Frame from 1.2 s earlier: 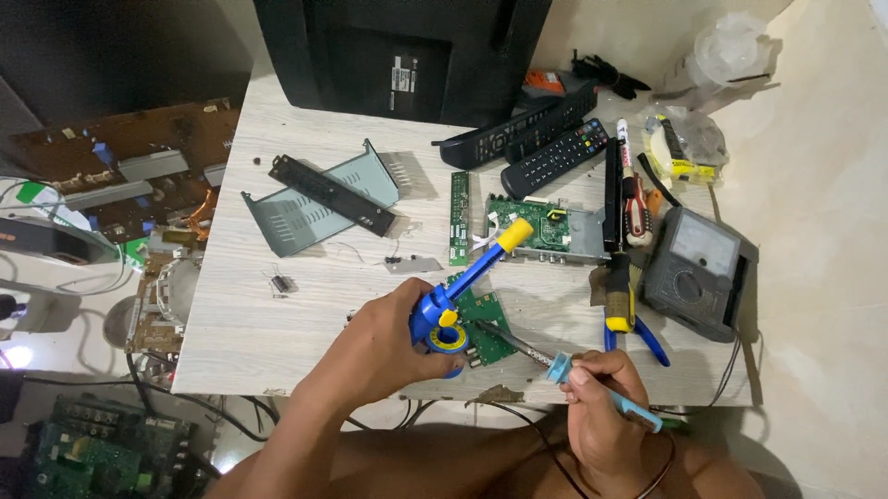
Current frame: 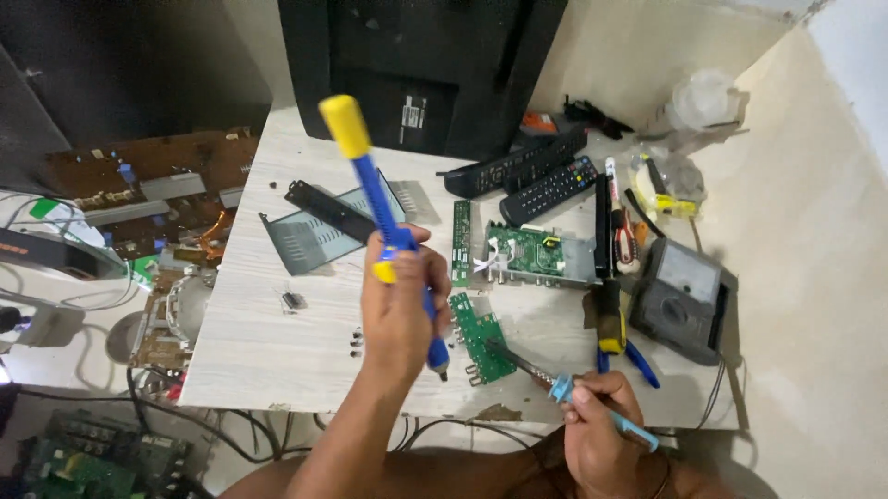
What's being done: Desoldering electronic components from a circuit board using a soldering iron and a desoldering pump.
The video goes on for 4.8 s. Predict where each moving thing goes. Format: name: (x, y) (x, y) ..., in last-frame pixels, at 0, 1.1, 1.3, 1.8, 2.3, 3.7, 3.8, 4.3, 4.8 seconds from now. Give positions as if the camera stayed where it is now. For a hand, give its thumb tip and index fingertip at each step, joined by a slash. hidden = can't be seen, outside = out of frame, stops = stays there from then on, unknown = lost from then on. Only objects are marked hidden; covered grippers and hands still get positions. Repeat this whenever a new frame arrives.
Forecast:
blue and yellow desoldering pump: (397, 249) (431, 263) (442, 269) (451, 276) (456, 279) (528, 459) (542, 466) (410, 310) (454, 304)
light blue soldering iron: (562, 388) (557, 389) (554, 387) (554, 388) (552, 388) (624, 403) (590, 414) (634, 397) (581, 404)
left hand: (406, 247)/(424, 234) (441, 285)/(446, 233) (455, 288)/(454, 238) (466, 299)/(464, 247) (470, 304)/(470, 249) (536, 497)/(522, 443) (543, 471)/(535, 449) (444, 341)/(404, 314) (465, 334)/(449, 300)
right hand: (585, 395)/(585, 390) (576, 395)/(579, 393) (573, 395)/(577, 393) (570, 393)/(574, 396) (570, 393)/(572, 395) (659, 427)/(647, 408) (621, 436)/(611, 412) (663, 419)/(645, 405) (601, 414)/(603, 406)

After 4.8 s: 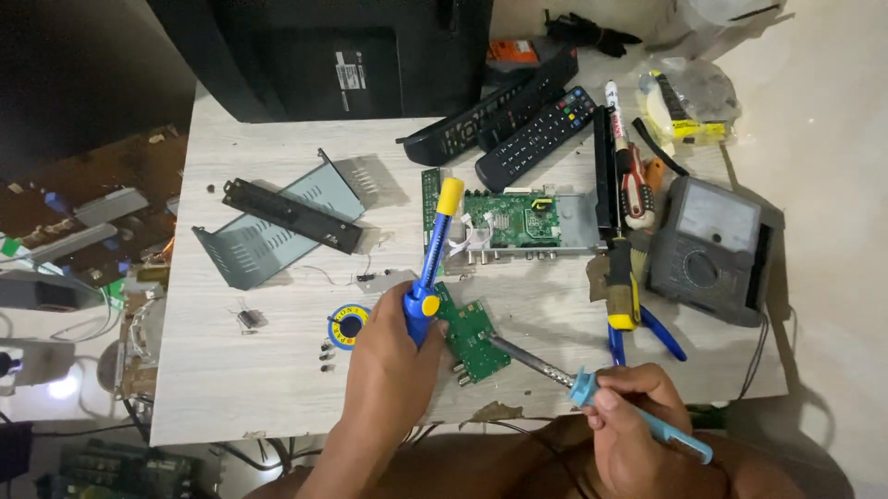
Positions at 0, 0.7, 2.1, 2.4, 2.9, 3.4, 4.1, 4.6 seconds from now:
blue and yellow desoldering pump: (422, 297) (430, 292) (427, 293) (421, 289) (340, 311) (389, 318) (421, 335) (432, 374)
light blue soldering iron: (584, 388) (567, 382) (557, 383) (553, 379) (553, 376) (555, 381) (554, 379) (667, 360)
left hand: (437, 330)/(418, 291) (443, 323)/(422, 287) (440, 328)/(418, 287) (438, 323)/(415, 282) (342, 365)/(354, 256) (416, 371)/(405, 269) (455, 385)/(442, 292) (465, 434)/(455, 349)
right hand: (608, 397)/(610, 389) (590, 391)/(592, 385) (574, 396)/(579, 390) (569, 392)/(574, 388) (573, 389)/(577, 385) (575, 391)/(575, 388) (579, 392)/(574, 380) (702, 382)/(702, 368)

